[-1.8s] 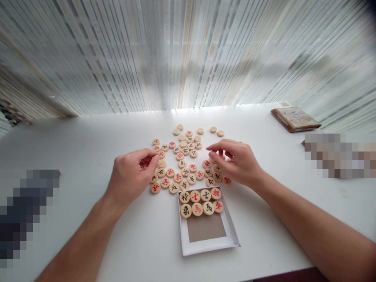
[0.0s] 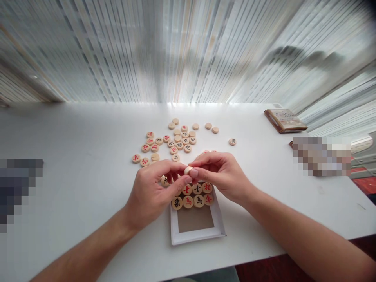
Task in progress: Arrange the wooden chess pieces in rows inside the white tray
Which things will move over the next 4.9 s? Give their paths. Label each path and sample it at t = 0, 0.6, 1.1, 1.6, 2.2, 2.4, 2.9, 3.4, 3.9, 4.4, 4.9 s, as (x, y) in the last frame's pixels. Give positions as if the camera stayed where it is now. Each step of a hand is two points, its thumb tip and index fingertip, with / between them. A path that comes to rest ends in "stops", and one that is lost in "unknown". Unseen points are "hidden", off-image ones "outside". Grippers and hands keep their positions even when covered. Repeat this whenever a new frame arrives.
left hand: (190, 176)/(192, 174) (188, 175)/(195, 173) (189, 178)/(193, 176) (192, 177)/(190, 162) (190, 183)/(200, 172) (193, 182)/(195, 170) (192, 175)/(190, 165) (197, 181)/(195, 168) (196, 180)/(193, 169) (197, 184)/(191, 164) (197, 184)/(192, 163)
right hand: (188, 178)/(190, 170) (187, 182)/(189, 173) (186, 184)/(187, 177) (187, 180)/(186, 164) (187, 189)/(197, 176) (188, 178)/(194, 176) (189, 185)/(189, 167) (189, 179)/(194, 173) (187, 182)/(194, 173) (188, 193)/(193, 172) (188, 179)/(190, 171)

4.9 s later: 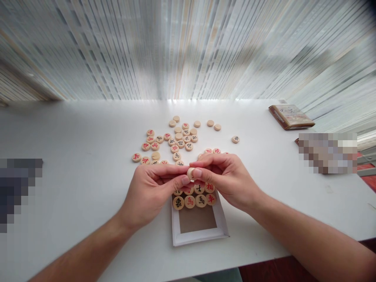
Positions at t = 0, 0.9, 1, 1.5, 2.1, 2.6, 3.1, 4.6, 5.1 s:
left hand: (199, 183)/(193, 162) (191, 171)/(196, 169) (193, 170)/(201, 177) (196, 180)/(199, 167) (195, 184)/(193, 166) (198, 192)/(191, 165) (191, 183)/(185, 170) (195, 188)/(201, 171) (194, 188)/(203, 172)
right hand: (190, 179)/(192, 170) (187, 183)/(189, 169) (187, 184)/(188, 171) (188, 186)/(184, 169) (190, 189)/(185, 174) (191, 189)/(185, 176) (188, 188)/(196, 173) (194, 173)/(200, 181) (193, 184)/(201, 178)

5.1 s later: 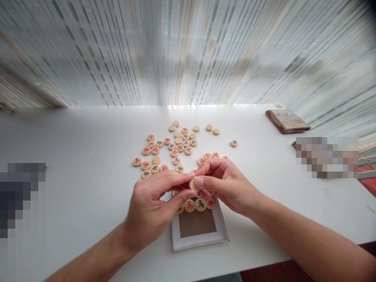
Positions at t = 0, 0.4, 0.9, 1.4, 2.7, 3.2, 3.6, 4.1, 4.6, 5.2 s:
wooden chess piece with red chariot character: (194, 184) (194, 182) (195, 184) (188, 174) (190, 176) (187, 176) (219, 194) (211, 203) stops
left hand: (193, 192)/(202, 176) (191, 191)/(199, 174) (192, 192)/(205, 179) (187, 177)/(190, 167) (190, 175)/(191, 166) (190, 176)/(187, 173) (178, 169)/(184, 178) (177, 168)/(182, 178) (173, 166)/(178, 177) (131, 138)/(138, 146)
right hand: (192, 188)/(201, 182) (195, 200)/(198, 179) (191, 194)/(201, 183) (190, 192)/(189, 174) (190, 182)/(188, 175) (188, 188)/(186, 180) (222, 202)/(219, 198) (216, 209)/(209, 207) (215, 209)/(210, 208) (211, 134)/(208, 134)

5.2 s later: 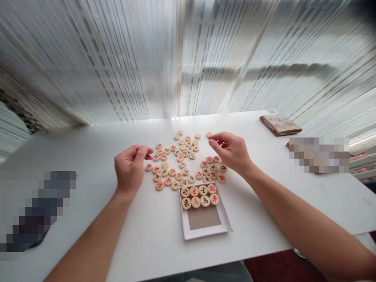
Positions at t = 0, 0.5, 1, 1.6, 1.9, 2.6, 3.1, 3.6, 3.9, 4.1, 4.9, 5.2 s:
wooden chess piece with black chariot character: (196, 149) (196, 149) (196, 149) (196, 149) (196, 149) (196, 149) (196, 149) (196, 149) (196, 149) (196, 149) (202, 156) (199, 162)
left hand: (146, 147)/(151, 153) (165, 157)/(167, 161) (167, 158)/(169, 162) (168, 159)/(170, 164) (168, 159)/(169, 164) (158, 151)/(161, 156) (155, 154)/(156, 153) (160, 156)/(161, 157) (160, 156)/(162, 158) (162, 157)/(164, 158) (168, 161)/(172, 164) (182, 167)/(183, 167)
right hand: (210, 140)/(208, 140) (211, 150)/(209, 154) (211, 152)/(209, 156) (210, 153)/(209, 158) (210, 153)/(209, 158) (210, 152)/(209, 158) (217, 144)/(209, 154) (215, 146)/(209, 153) (210, 149)/(200, 147) (202, 157)/(192, 151) (200, 154)/(202, 154) (198, 164)/(198, 159)

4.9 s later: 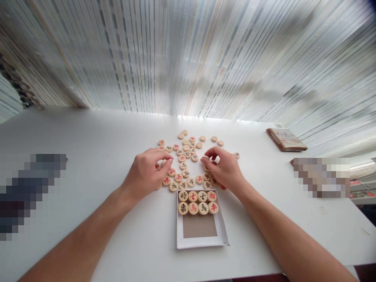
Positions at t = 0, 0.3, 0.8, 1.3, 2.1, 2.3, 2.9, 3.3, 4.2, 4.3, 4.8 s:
wooden chess piece with black chariot character: (205, 160) (203, 165) (198, 178) (199, 180) (202, 180) (202, 179) (204, 181) (203, 182) (201, 179) stops
left hand: (170, 160)/(173, 163) (184, 168)/(185, 168) (201, 186)/(203, 176) (201, 183)/(204, 172) (205, 187)/(203, 177) (207, 190)/(205, 176) (207, 192)/(204, 175) (210, 192)/(207, 177) (203, 186)/(200, 172) (199, 178)/(201, 170) (199, 175)/(204, 171)
right hand: (203, 158)/(205, 158) (203, 168)/(202, 162) (196, 186)/(199, 179) (199, 180)/(201, 180) (197, 195)/(202, 178) (198, 188)/(204, 178) (199, 196)/(205, 179) (199, 192)/(207, 181) (198, 195)/(201, 175) (197, 191)/(201, 176) (199, 186)/(196, 173)

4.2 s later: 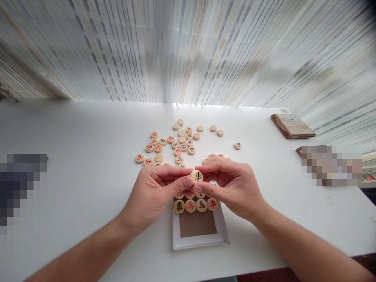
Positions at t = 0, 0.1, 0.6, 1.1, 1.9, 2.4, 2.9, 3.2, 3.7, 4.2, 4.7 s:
wooden chess piece with black chariot character: (197, 177) (197, 177) (195, 177) (196, 176) (198, 180) (199, 182) (198, 182) (204, 185) (202, 185) (196, 176) (196, 178)
left hand: (200, 185)/(196, 168) (195, 175)/(197, 166) (194, 172)/(201, 167) (194, 177)/(195, 169) (202, 195)/(193, 176) (205, 196)/(201, 180) (200, 190)/(200, 175) (201, 193)/(209, 179) (199, 191)/(209, 177) (198, 181)/(201, 168) (198, 178)/(208, 177)
right hand: (193, 196)/(196, 172) (192, 191)/(196, 174) (194, 184)/(191, 170) (198, 182)/(192, 168) (191, 200)/(194, 181) (196, 188)/(194, 183) (196, 192)/(188, 178) (196, 201)/(199, 188) (199, 205)/(196, 183) (194, 190)/(193, 171) (198, 186)/(188, 170)

